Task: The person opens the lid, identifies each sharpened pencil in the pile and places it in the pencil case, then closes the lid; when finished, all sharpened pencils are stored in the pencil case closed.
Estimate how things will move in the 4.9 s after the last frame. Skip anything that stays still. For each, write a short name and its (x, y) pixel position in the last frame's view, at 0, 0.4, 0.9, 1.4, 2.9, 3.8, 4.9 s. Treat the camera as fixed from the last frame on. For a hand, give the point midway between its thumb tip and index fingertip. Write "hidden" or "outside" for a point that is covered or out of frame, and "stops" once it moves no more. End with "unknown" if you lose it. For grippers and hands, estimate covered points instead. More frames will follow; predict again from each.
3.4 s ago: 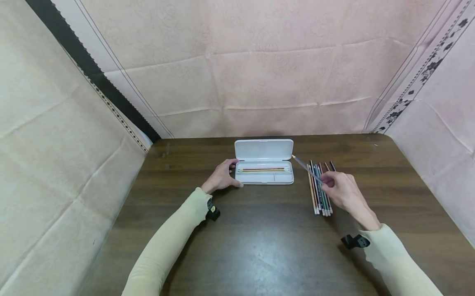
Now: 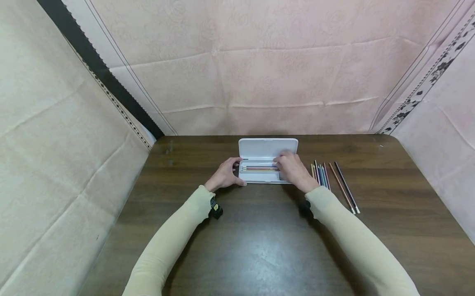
teal pencil: hidden hidden hidden hidden (328, 189) (328, 188) (324, 175)
right hand: (275, 163) (284, 159) (302, 163) (320, 175) (331, 202) (332, 204) (328, 190)

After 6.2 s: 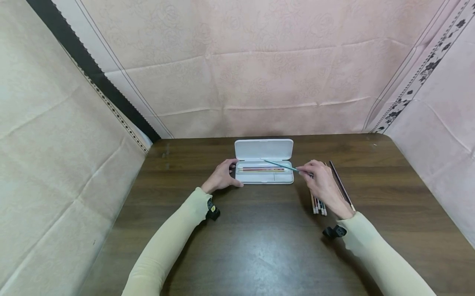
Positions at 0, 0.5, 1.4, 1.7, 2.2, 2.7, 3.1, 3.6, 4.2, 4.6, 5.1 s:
teal pencil: (284, 166) (277, 165) (263, 163) stops
right hand: (298, 172) (290, 168) (276, 164) (274, 164) (273, 165) (273, 165) (273, 165) (272, 165) (275, 163) (280, 160) (289, 162)

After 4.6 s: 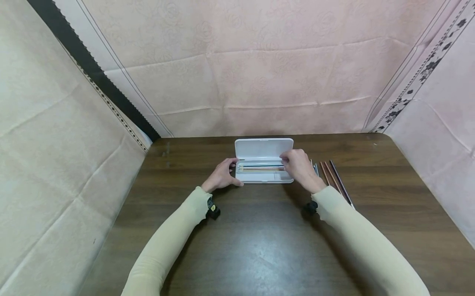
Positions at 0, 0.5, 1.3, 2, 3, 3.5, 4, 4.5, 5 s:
dark blue pencil: (316, 183) (316, 183) (316, 183) (316, 183) (320, 187) (320, 187) (321, 186) (320, 175) (307, 167)
right hand: (280, 160) (290, 162) (303, 173) (312, 187) (321, 196) (322, 197) (320, 196) (319, 187) (310, 175)

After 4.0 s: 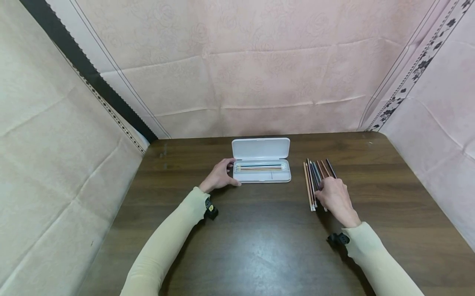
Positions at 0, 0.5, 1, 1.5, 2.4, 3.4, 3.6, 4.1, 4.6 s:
dark blue pencil: (318, 184) (316, 174) (303, 166) (279, 161) (258, 166) stops
right hand: (317, 195) (315, 185) (306, 173) (288, 165) (267, 166) (266, 167) (266, 166) (268, 164) (276, 164)

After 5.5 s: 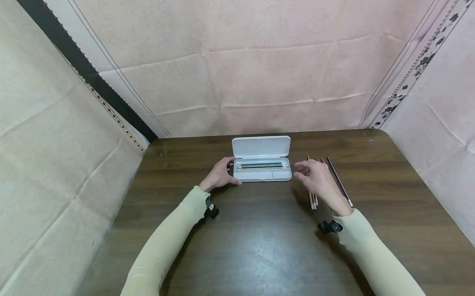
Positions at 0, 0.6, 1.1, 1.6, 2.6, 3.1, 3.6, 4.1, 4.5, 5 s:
pinkish red pencil: hidden (310, 184) (310, 184) (310, 184) (312, 184) (312, 184) (311, 181) (311, 175) (304, 170) (287, 160)
right hand: (294, 170) (305, 178) (308, 188) (313, 192) (314, 191) (313, 191) (312, 192) (309, 188) (305, 179) (296, 171)

